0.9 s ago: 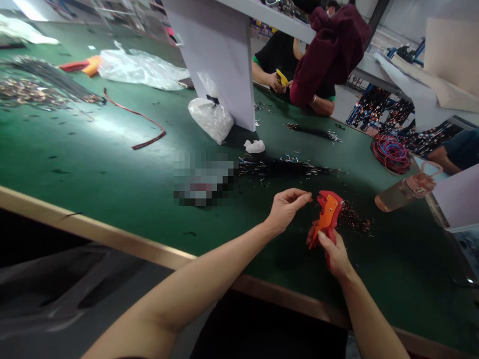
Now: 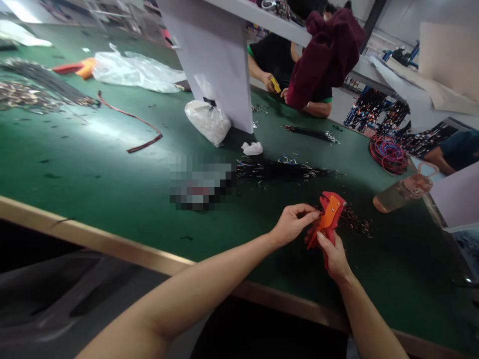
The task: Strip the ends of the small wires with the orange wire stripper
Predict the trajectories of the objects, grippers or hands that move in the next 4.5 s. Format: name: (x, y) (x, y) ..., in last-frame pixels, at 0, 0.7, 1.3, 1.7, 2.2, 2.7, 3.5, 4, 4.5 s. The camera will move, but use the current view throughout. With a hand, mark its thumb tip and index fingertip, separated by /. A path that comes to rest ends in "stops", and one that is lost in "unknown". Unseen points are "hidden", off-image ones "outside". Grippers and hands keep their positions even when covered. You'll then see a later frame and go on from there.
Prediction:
orange wire stripper: (328, 219) (330, 220) (334, 219) (328, 220) (325, 222) stops
short black wire: (316, 211) (319, 216) (309, 204) stops
left hand: (323, 215)/(317, 220) (322, 219)/(321, 222) (313, 200)/(311, 204) (310, 195)/(305, 201) (311, 197)/(306, 203) stops
right hand: (317, 233)/(312, 231) (320, 229)/(317, 241) (327, 228)/(318, 228) (326, 236)/(313, 236) (322, 239)/(309, 241) (314, 244)/(303, 235) (315, 241)/(304, 233) (312, 241)/(307, 241) (312, 239)/(314, 252)

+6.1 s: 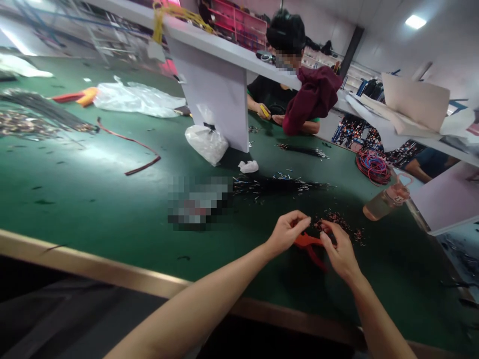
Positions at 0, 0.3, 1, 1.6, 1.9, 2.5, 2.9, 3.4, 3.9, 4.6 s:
orange wire stripper: (311, 246) (311, 246) (311, 246) (323, 226) (330, 229) (322, 223) (316, 222) (315, 221) (315, 223) (333, 223)
short black wire: (312, 221) (318, 233) (304, 216) (295, 207) (306, 214) (305, 214) (306, 215) (307, 218) stops
left hand: (313, 220)/(308, 226) (320, 232)/(315, 238) (305, 216)/(301, 221) (296, 207)/(294, 211) (303, 213)/(302, 218) (305, 213)/(305, 219) (308, 215)/(307, 221) (310, 218)/(308, 225) stops
right hand: (320, 235)/(318, 224) (321, 237)/(319, 243) (327, 238)/(325, 229) (323, 243)/(320, 231) (322, 243)/(318, 237) (313, 239)/(312, 232) (308, 239)/(308, 232) (306, 238)/(306, 228) (306, 237)/(306, 235) (323, 233)/(320, 238)

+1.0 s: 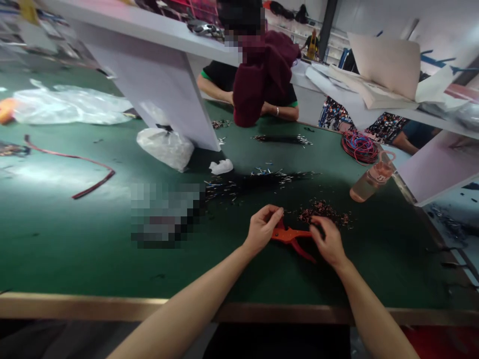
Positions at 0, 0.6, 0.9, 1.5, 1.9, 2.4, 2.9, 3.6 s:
orange wire stripper: (291, 237) (303, 219) (307, 222) (298, 217) (292, 217) (291, 216) (292, 218) (310, 216)
short black wire: (283, 211) (272, 204) (284, 209) (283, 209) (284, 210) (285, 213) stops
left hand: (283, 211)/(281, 216) (271, 203)/(272, 207) (281, 209)/(281, 214) (282, 209)/(284, 214) (285, 210)/(286, 216) (287, 213)/(287, 220) stops
right hand: (312, 228)/(310, 218) (307, 234)/(304, 222) (303, 236)/(301, 230) (295, 232)/(294, 225) (290, 234)/(290, 226) (288, 233)/(288, 222) (288, 232)/(289, 229) (304, 225)/(304, 229)

